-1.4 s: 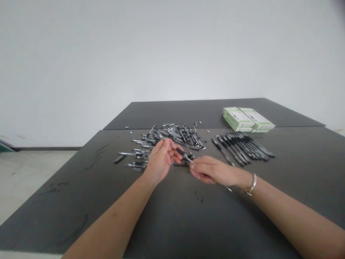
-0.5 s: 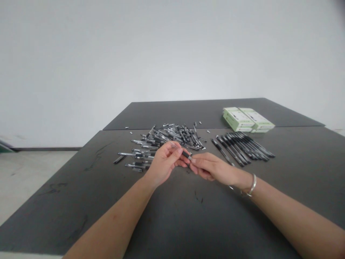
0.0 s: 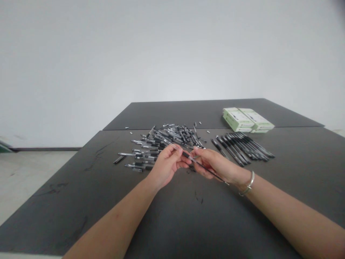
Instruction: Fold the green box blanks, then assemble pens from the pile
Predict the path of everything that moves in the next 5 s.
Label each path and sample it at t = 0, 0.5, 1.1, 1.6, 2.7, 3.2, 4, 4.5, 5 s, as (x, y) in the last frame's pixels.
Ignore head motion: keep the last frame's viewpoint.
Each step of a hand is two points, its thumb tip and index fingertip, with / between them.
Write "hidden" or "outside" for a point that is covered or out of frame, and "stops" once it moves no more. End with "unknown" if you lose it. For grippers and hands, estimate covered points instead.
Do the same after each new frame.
clear pen barrel with black grip: (178, 149) (177, 149) (172, 145) (175, 147) (172, 146) (174, 147) (175, 147) (177, 148) (178, 150)
thin black ink refill: (210, 171) (205, 165) (191, 151) (185, 149) hidden hidden hidden hidden hidden
left hand: (185, 150)/(182, 151) (182, 148)/(180, 149) (175, 141)/(173, 145) (177, 143)/(179, 146) (174, 141)/(178, 145) (176, 142)/(180, 145) (176, 144)/(181, 146) (179, 144)/(184, 147) (185, 150)/(192, 149)
right hand: (194, 147)/(191, 162) (197, 161)/(187, 152) (200, 155)/(197, 154) (194, 148)/(194, 151) (197, 150)/(195, 151) (196, 153)/(196, 155) (198, 156)/(198, 153) (196, 157)/(195, 153) (194, 157)/(194, 155)

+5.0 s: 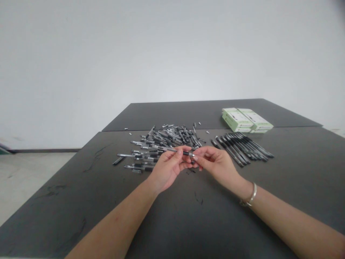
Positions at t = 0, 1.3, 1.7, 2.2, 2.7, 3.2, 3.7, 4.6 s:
left hand: (185, 151)/(191, 150) (188, 155)/(194, 153) (189, 156)/(194, 155) (189, 156)/(194, 155) (190, 156)/(194, 156) (190, 156)/(194, 157) (191, 158)/(195, 158) (188, 156)/(188, 158)
right hand: (193, 158)/(193, 156) (195, 159)/(195, 162) (194, 159)/(193, 164) (196, 158)/(196, 163) (195, 158)/(195, 166) (194, 160)/(195, 169) stops

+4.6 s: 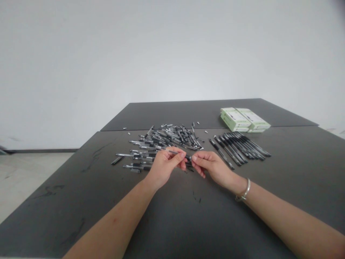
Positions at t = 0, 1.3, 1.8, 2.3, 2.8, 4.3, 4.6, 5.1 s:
clear pen barrel with black grip: (178, 155) (163, 144) (163, 146) (164, 145) (164, 146) (188, 161) (189, 164) (192, 164)
silver pen tip cone: (192, 159) (175, 156) (175, 158) (175, 159) (175, 159) hidden hidden hidden
clear and black pen cap: hidden hidden hidden hidden (191, 147) (204, 146) (206, 149) (208, 150)
left hand: (187, 155)/(186, 157) (168, 140)/(170, 149) (169, 141)/(171, 150) (169, 141)/(171, 150) (169, 141)/(171, 151) (193, 166)/(185, 177) (194, 168)/(185, 179) (194, 169)/(185, 182)
right hand: (191, 157)/(195, 168) (192, 157)/(191, 157) (189, 167)/(189, 165) (192, 153)/(190, 155) (191, 149)/(190, 149) (206, 146)/(201, 142) (205, 149)/(200, 147) (207, 150)/(201, 150)

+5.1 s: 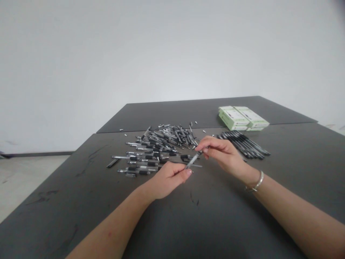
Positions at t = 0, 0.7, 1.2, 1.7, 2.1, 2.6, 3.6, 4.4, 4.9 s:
clear pen barrel with black grip: (188, 165) (168, 150) (167, 150) (170, 151) (172, 154) (174, 154) (218, 159) (226, 158) hidden
silver pen tip cone: hidden (183, 162) (186, 155) hidden hidden hidden hidden hidden hidden
clear and black pen cap: (204, 151) (198, 154) (195, 157) (193, 158) (192, 159) (193, 154) (208, 142) (213, 141) hidden
left hand: (191, 171)/(182, 184) (170, 146)/(175, 153) (172, 147)/(176, 150) (176, 151)/(181, 152) (179, 153)/(183, 154) (181, 154)/(184, 151) (179, 156)/(180, 150) (182, 160)/(185, 158) (184, 164)/(188, 162)
right hand: (204, 151)/(198, 151) (194, 158)/(192, 157) (192, 158)/(191, 156) (189, 161)/(190, 157) (188, 162)/(190, 160) (192, 155)/(191, 152) (207, 143)/(207, 143) (213, 143)/(212, 142) (194, 137)/(193, 137)

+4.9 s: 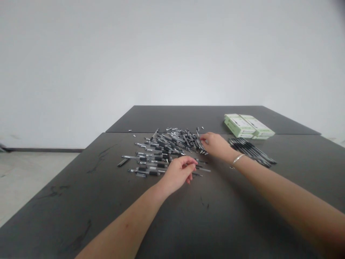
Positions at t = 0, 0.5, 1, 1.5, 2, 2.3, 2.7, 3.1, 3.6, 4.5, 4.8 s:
clear pen barrel with black grip: hidden (187, 142) (189, 142) (182, 151) (177, 149) (172, 150) (172, 151) (173, 152) (178, 158) (188, 167) (190, 170)
thin black ink refill: hidden hidden hidden hidden hidden hidden (185, 150) (189, 147) (197, 144) (212, 143) (215, 140)
left hand: (195, 167)/(198, 165) (195, 167)/(198, 166) (193, 163)/(195, 163) (182, 147)/(181, 145) (170, 142)/(174, 145) (162, 139)/(167, 145) (162, 140)/(166, 145) (165, 140)/(169, 147) (173, 143)/(177, 144) (183, 148)/(188, 152) (188, 151)/(193, 155)
right hand: (202, 141)/(200, 141) (185, 144)/(186, 143) (189, 141)/(189, 143) (189, 156)/(189, 162) (196, 150)/(193, 152) (191, 153)/(191, 153) (192, 153)/(192, 155) (200, 148)/(198, 149) (212, 143)/(213, 146) (217, 139)/(220, 142) (215, 139)/(213, 141)

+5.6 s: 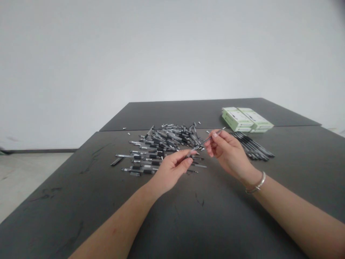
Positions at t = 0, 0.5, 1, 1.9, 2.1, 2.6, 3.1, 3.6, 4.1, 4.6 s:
thin black ink refill: (211, 138) (211, 139) (212, 138) (212, 139) (212, 139) (212, 140) (205, 146) hidden hidden hidden
left hand: (192, 160)/(198, 154) (193, 159)/(198, 155) (192, 159)/(197, 154) (192, 161)/(197, 155) (190, 160)/(196, 154) (190, 160)/(195, 154) (191, 161)/(197, 155) (189, 158)/(192, 158) (182, 153)/(185, 149) (185, 157)/(189, 151)
right hand: (213, 134)/(212, 138) (214, 136)/(213, 139) (214, 136)/(212, 139) (212, 137)/(211, 139) (213, 137)/(211, 140) (215, 136)/(213, 139) (205, 145)/(203, 147) (203, 145)/(197, 145) (205, 149)/(202, 149) (199, 153)/(197, 154)

